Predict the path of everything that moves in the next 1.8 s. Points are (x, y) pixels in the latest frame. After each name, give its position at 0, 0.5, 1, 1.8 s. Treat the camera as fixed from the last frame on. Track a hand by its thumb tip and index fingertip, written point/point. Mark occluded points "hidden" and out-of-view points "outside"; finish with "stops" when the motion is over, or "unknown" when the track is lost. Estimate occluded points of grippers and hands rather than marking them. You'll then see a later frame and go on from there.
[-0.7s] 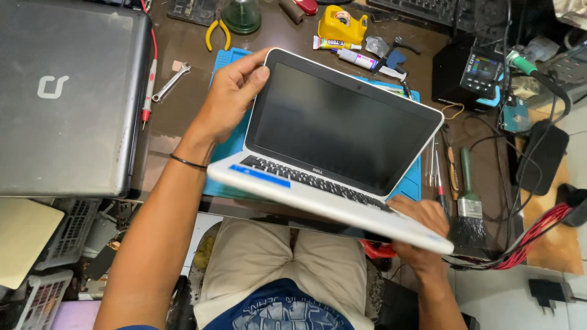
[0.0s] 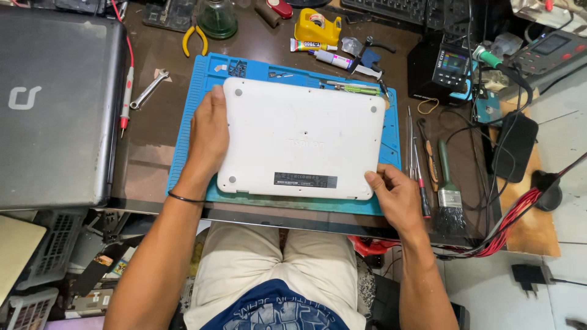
white Dell laptop: (302, 139) (298, 150) stops
left hand: (218, 93)/(231, 97) (232, 113)/(227, 103) (238, 120)/(229, 105) (253, 142)/(225, 123)
right hand: (372, 178)/(371, 178) (369, 180)/(373, 174) (368, 183)/(371, 173) (343, 166)/(374, 139)

